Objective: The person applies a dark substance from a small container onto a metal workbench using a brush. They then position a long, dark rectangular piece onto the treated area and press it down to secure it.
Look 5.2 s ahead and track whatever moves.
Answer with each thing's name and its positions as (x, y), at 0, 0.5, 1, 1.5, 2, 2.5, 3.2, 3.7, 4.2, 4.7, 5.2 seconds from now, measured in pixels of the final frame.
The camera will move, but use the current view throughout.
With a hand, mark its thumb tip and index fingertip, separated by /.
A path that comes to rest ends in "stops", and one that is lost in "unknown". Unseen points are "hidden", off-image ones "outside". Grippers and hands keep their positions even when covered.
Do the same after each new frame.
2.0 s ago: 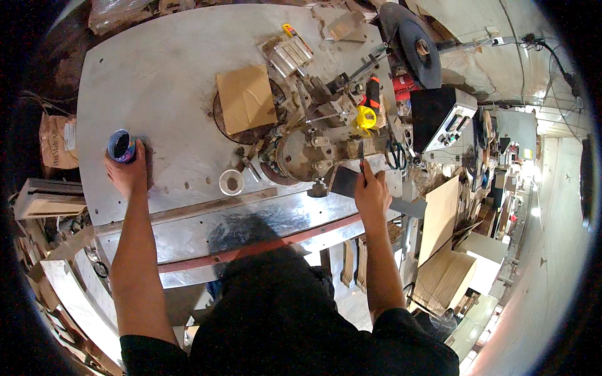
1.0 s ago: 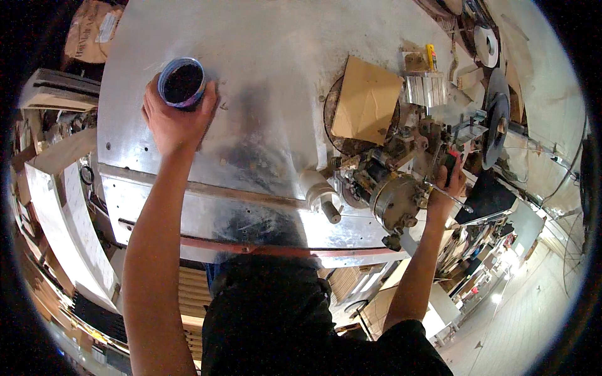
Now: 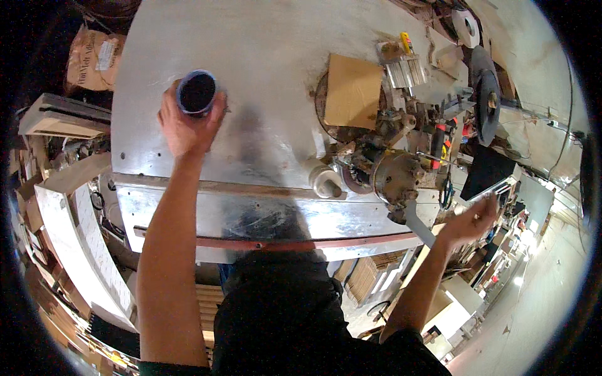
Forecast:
blue patterned cup of black granules: (197, 93) (190, 79) (199, 87) (209, 97) (209, 94) (206, 96) stops
left hand: (220, 96)/(178, 81) (212, 100)/(188, 81) (218, 101)/(191, 83) (230, 102)/(189, 81) (231, 100)/(190, 85) (228, 100)/(188, 84) (228, 95)/(188, 85) (229, 95)/(189, 83) (228, 96)/(187, 85) stops
right hand: (483, 198)/(491, 192) (189, 119)/(191, 109) (185, 114)/(190, 110) (207, 94)/(200, 90) (211, 89)/(207, 87) (202, 84)/(198, 87) (335, 106)/(335, 112) (355, 120)/(353, 123) (375, 134)/(370, 131) (358, 80)/(355, 74) (371, 86)/(373, 79)

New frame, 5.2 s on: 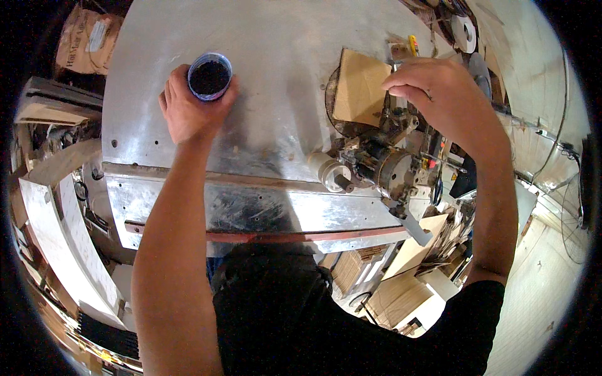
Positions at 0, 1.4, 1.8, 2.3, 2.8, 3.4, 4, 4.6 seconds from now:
blue patterned cup of black granules: (210, 77) (216, 80) (223, 75) (221, 74) (213, 77) (203, 77) (197, 49) (181, 57)
red and black utility knife: (434, 150) (434, 150) (434, 150) (434, 150) (434, 150) (443, 143) (500, 118) (402, 99)
left hand: (233, 80)/(189, 66) (239, 86)/(202, 59) (240, 83)/(201, 59) (241, 80)/(203, 58) (236, 81)/(199, 62) (229, 80)/(185, 64) (223, 53)/(177, 50) (216, 58)/(171, 56)
right hand: (396, 89)/(395, 82) (226, 76)/(224, 68) (303, 73)/(295, 70) (377, 134)/(370, 130) (481, 109)/(479, 106) (429, 155)/(443, 142) (508, 135)/(507, 117) (407, 107)/(399, 103)

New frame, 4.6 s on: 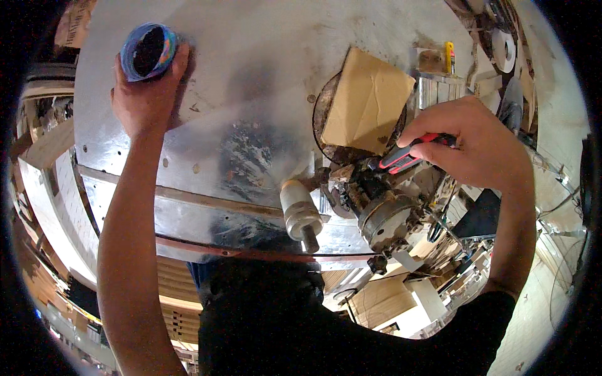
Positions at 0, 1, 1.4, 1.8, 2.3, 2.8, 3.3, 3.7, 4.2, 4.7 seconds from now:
red and black utility knife: (414, 152) (395, 156) (395, 151) (392, 155) (389, 160) (388, 161) (386, 162) (389, 159) (386, 161) (391, 156)
right hand: (421, 152)/(412, 141) (399, 151)/(393, 145) (402, 151)/(394, 143) (399, 157)/(393, 149) (403, 157)/(394, 152) (402, 156)/(393, 155) (403, 162)/(396, 157) (407, 158)/(401, 153) (401, 158)/(393, 155) (405, 156)/(400, 150)

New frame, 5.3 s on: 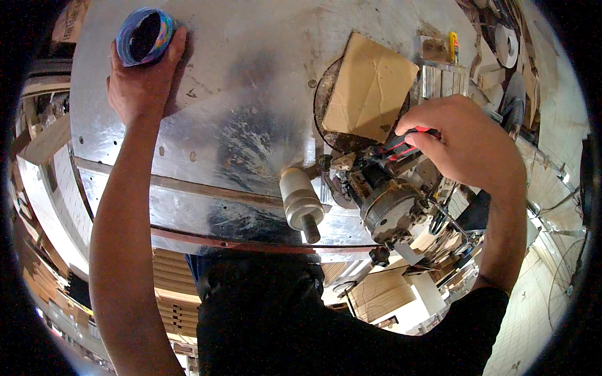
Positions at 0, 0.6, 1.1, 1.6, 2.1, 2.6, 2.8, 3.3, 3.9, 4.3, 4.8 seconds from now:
red and black utility knife: (405, 143) (401, 143) (405, 147) (400, 146) (397, 147) (394, 145) (392, 145) (396, 145) (390, 147) stops
right hand: (417, 137)/(409, 131) (414, 140)/(406, 133) (428, 149)/(419, 134) (418, 148)/(409, 136) (412, 149)/(404, 137) (410, 144)/(401, 133) (407, 145)/(397, 135) (411, 146)/(401, 136) (406, 143)/(396, 136) (408, 145)/(398, 136) (410, 147)/(399, 138)

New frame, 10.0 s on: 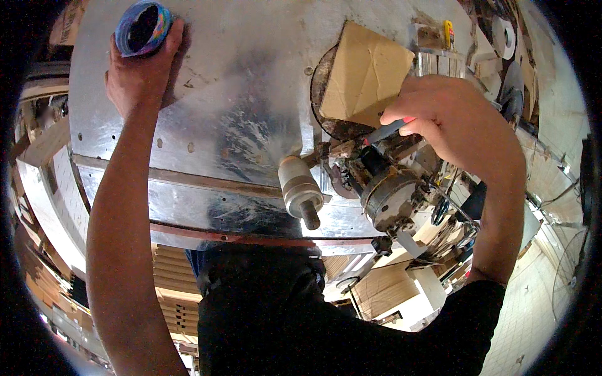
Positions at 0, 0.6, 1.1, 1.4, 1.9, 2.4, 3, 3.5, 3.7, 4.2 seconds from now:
blue patterned cup of black granules: (143, 28) (143, 28) (142, 28) (143, 29) (144, 28) (142, 28) (149, 35) (151, 38) (156, 34) (140, 26)
red and black utility knife: (388, 130) (389, 130) (400, 124) (389, 131) (387, 131) (411, 122) (422, 117) (422, 118) (429, 123) (451, 151)
left hand: (183, 28)/(133, 30) (182, 28)/(133, 30) (184, 27)/(133, 30) (183, 28)/(132, 30) (182, 29)/(134, 30) (183, 28)/(134, 29) (174, 29)/(134, 23) (175, 26)/(134, 27) (181, 25)/(135, 27) (185, 19)/(141, 20)
right hand: (407, 126)/(397, 116) (404, 132)/(396, 122) (418, 120)/(409, 110) (408, 131)/(399, 120) (405, 128)/(396, 118) (437, 117)/(424, 102) (447, 118)/(432, 99) (449, 119)/(436, 98) (454, 125)/(442, 101) (479, 176)/(482, 147)

